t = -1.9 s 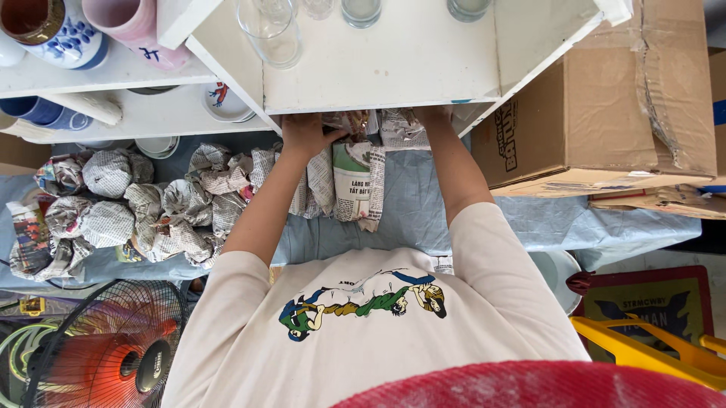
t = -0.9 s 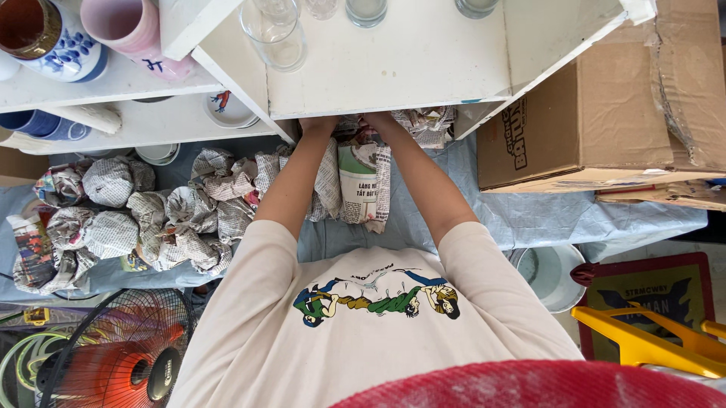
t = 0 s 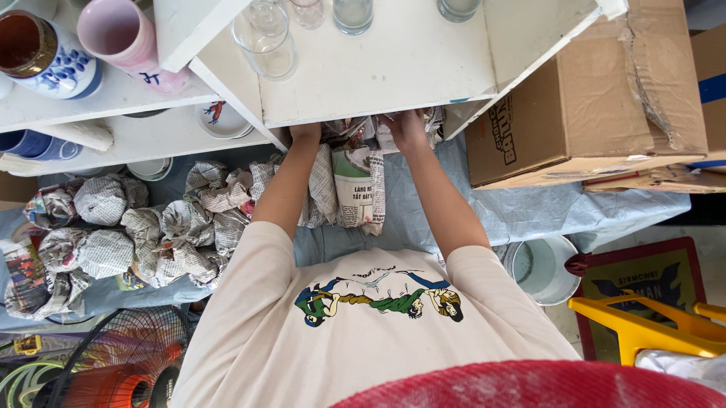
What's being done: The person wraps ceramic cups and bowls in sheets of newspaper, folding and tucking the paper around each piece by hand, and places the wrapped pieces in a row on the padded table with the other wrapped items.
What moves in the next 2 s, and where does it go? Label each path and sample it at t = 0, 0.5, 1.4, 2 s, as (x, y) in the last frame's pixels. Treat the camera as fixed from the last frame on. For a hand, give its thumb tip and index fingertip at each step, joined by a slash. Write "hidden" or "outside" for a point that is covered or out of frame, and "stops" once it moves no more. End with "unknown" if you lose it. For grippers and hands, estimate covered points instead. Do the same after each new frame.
printed newspaper sheet: hidden (399, 163) (385, 176) (318, 186)
left hand: (320, 92)/(308, 73) (357, 169)/(360, 165) (341, 189)/(336, 193) (263, 214)/(263, 206)
right hand: (400, 91)/(393, 86) (431, 187)/(429, 180) (410, 222)/(423, 201) (343, 194)/(345, 184)

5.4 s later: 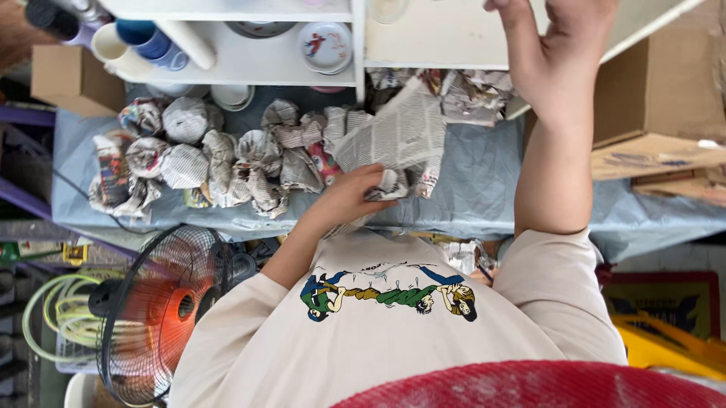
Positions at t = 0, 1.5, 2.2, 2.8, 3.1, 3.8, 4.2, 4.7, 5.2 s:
printed newspaper sheet: (391, 142) (487, 174) (486, 167) (488, 159) (489, 159) (484, 156) (479, 169) (469, 173) (471, 171)
left hand: (389, 207)/(393, 186) (455, 164)/(442, 158) (460, 190)/(464, 183) (461, 183)/(465, 164) (459, 187)/(462, 180) (481, 152)/(479, 145) (462, 180)/(469, 171) (460, 183)/(463, 176) (467, 169)/(465, 154)

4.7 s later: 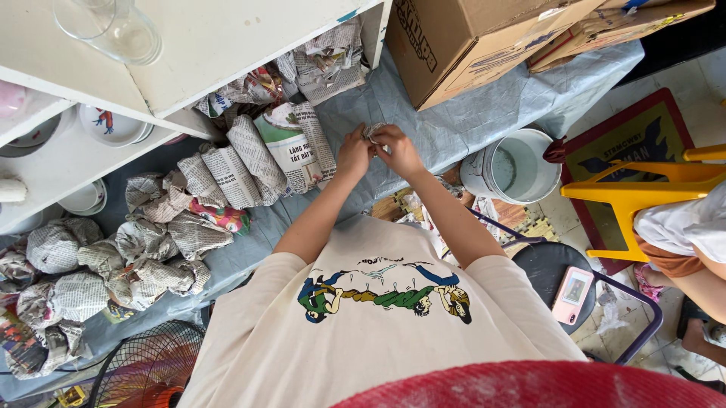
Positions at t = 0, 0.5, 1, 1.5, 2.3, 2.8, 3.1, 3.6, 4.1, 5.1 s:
printed newspaper sheet: (373, 136) (375, 134) (383, 143) (300, 162) (150, 222) (164, 225) (152, 230) (131, 238) (126, 244) (126, 244)
white dish with red figure: (112, 120) (112, 120) (112, 120) (112, 120) (112, 120) (112, 120) (112, 120) (129, 105) (207, 172) (374, 145)
left hand: (374, 148)/(374, 139) (373, 132)/(363, 116) (376, 139)/(374, 126) (310, 167)/(288, 142) (175, 223)/(151, 212) (179, 219)/(159, 214) (162, 221)/(144, 218) (144, 217)/(139, 210) (194, 179)/(202, 171) (239, 92)/(227, 71)
right hand: (376, 142)/(371, 129) (369, 162)/(366, 140) (376, 143)/(379, 129) (316, 163)/(301, 141) (229, 218)/(206, 197) (259, 199)/(242, 190) (207, 169)/(186, 158) (178, 119)/(167, 116) (266, 184)/(256, 180) (333, 107)/(328, 98)

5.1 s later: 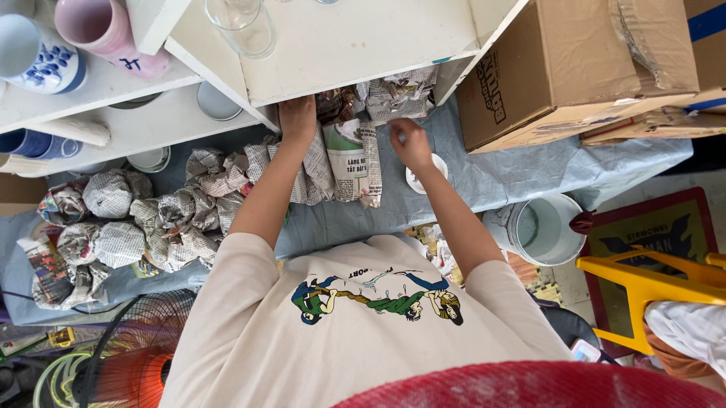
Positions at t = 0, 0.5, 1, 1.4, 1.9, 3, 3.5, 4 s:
white dish with red figure: (427, 173) (427, 173) (427, 173) (427, 173) (427, 173) (427, 173) (427, 173) (475, 174)
crumpled newspaper piece: (382, 100) (366, 96) (372, 97) (375, 142) (407, 145) (377, 141) (392, 140) (412, 156)
left hand: (308, 96)/(303, 75) (303, 104)/(297, 85) (316, 104)/(308, 94) (379, 159)/(371, 152) (373, 160)/(372, 151) (340, 157)/(336, 152) (354, 164)/(355, 161) (378, 170)/(381, 171)
right hand: (390, 130)/(388, 121) (363, 97)/(369, 60) (378, 87)/(382, 79) (404, 156)/(393, 142) (444, 161)/(429, 156) (411, 176)/(415, 169) (441, 178)/(447, 177) (471, 178)/(473, 180)

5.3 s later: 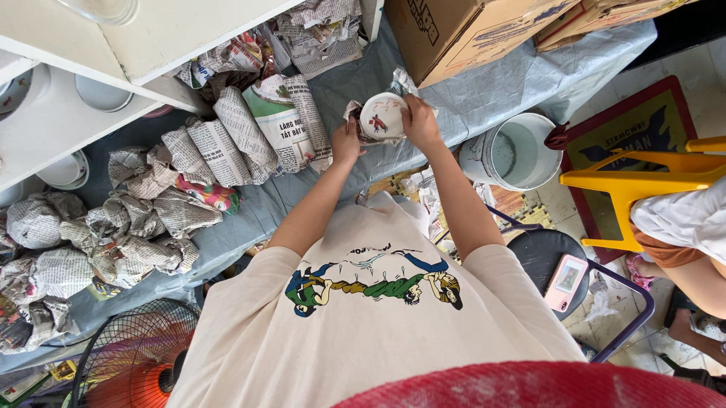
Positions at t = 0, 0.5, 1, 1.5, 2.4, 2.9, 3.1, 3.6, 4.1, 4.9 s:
white dish with red figure: (383, 117) (404, 103) (382, 132) (372, 126) (286, 134) (130, 193) (109, 179) (104, 93) (80, 97) (80, 97)
crumpled newspaper piece: (397, 91) (375, 128) (386, 103) (376, 95) (363, 113) (363, 113) (363, 113) (363, 113) (363, 113) (370, 110)
small pale blue dish: (104, 91) (104, 91) (104, 91) (104, 91) (104, 91) (108, 79) (112, 78) (251, 159) (384, 104) (366, 113)
left hand: (357, 111)/(361, 118) (351, 127)/(351, 101) (353, 107)/(348, 114) (355, 120)/(343, 113) (291, 134)/(300, 137) (146, 200)/(164, 192) (124, 186)/(142, 177) (122, 97)/(129, 99) (137, 126)/(106, 120) (379, 132)/(377, 125)
right hand: (401, 109)/(402, 100) (412, 104)/(412, 101) (396, 119)/(394, 112) (382, 108)/(383, 100) (329, 116)/(327, 113) (148, 89)/(155, 102) (146, 83)/(151, 97) (297, 156)/(304, 164) (404, 103)/(413, 106) (383, 124)/(382, 114)

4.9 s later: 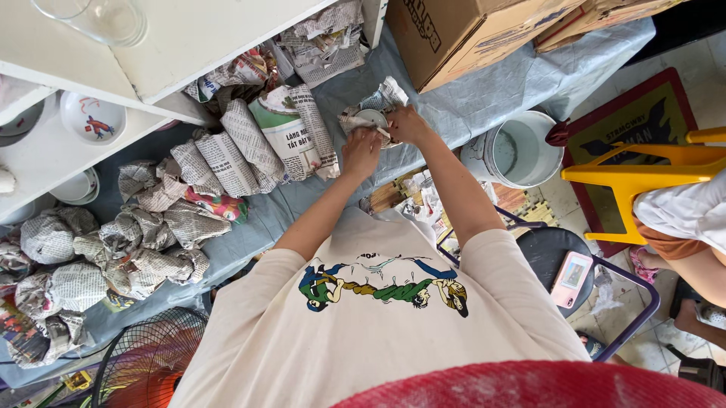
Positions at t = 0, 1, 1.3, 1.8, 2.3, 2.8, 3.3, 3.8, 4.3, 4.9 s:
crumpled newspaper piece: (374, 116) (370, 114) (379, 113) (375, 120) (374, 127) (357, 141) (202, 225) (97, 287) outside outside
left hand: (382, 136)/(380, 129) (361, 118)/(340, 104) (364, 126)/(363, 105) (368, 134)/(363, 114) (365, 137)/(364, 109) (359, 140)/(355, 127) (246, 199)/(214, 190) (142, 250)/(122, 249) (36, 274)/(14, 291) (75, 271)/(46, 283)
right hand: (385, 128)/(384, 118) (376, 157)/(371, 141) (370, 145)/(368, 135) (372, 103)/(376, 82) (384, 150)/(367, 128) (372, 142)/(367, 124) (250, 180)/(242, 168) (178, 225)/(160, 206) (228, 179)/(222, 174) (339, 91)/(336, 83)

